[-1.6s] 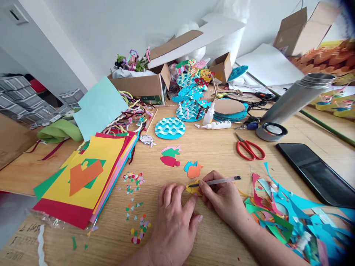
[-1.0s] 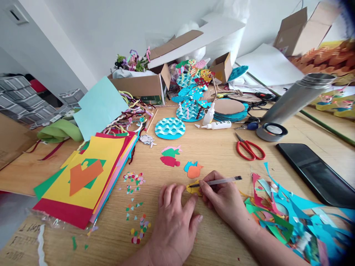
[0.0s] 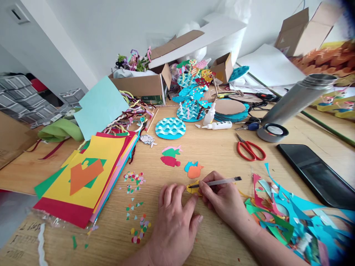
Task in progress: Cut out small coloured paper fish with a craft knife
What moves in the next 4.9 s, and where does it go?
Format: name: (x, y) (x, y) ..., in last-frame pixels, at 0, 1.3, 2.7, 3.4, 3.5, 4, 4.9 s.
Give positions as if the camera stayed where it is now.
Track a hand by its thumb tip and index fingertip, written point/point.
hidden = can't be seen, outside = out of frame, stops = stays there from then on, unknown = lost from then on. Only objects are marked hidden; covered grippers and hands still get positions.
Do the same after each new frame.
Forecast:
slim grey pen-like craft knife: (216, 183) (216, 183) (246, 211) (219, 188) (217, 184) (212, 181) (213, 182)
left hand: (197, 212)/(199, 196) (196, 213)/(199, 196) (195, 214)/(200, 202) (184, 193)/(181, 186) (186, 193)/(180, 184) (159, 193)/(150, 177) (155, 184)/(149, 173)
right hand: (198, 180)/(203, 189) (196, 181)/(203, 188) (228, 193)/(220, 184) (208, 186)/(203, 180) stops

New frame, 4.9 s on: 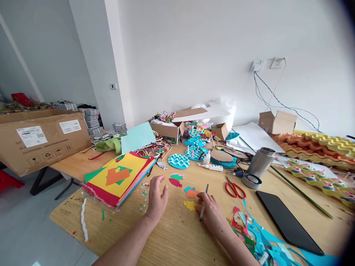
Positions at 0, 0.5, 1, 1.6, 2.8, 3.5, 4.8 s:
slim grey pen-like craft knife: (204, 202) (204, 203) (205, 203) (209, 201) (188, 171) (198, 202) (206, 209)
yellow paper fish: (190, 205) (190, 205) (190, 205) (187, 202) (179, 177) stops
orange paper fish: (192, 194) (192, 194) (192, 194) (192, 194) (192, 194) (191, 193) (194, 211)
left hand: (169, 182)/(166, 176) (170, 183)/(168, 178) (175, 199)/(178, 188) (179, 202)/(183, 190) (166, 181)/(165, 176) (182, 208)/(188, 193) (188, 222)/(193, 215)
right hand: (201, 207)/(196, 199) (202, 208)/(196, 199) (199, 203)/(196, 196) (197, 195)/(198, 193) (182, 168)/(183, 164) (200, 204)/(189, 198) (200, 201)/(195, 201)

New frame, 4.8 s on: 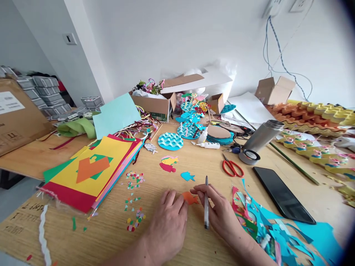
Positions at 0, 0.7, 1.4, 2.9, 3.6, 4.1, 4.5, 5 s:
slim grey pen-like craft knife: (206, 202) (210, 191) (207, 193) stops
left hand: (185, 216)/(190, 205) (186, 221)/(189, 205) (191, 221)/(190, 205) (182, 212)/(186, 202) (171, 211)/(185, 201) stops
right hand: (199, 193)/(192, 191) (194, 186)/(192, 189) (191, 189)/(194, 197) stops

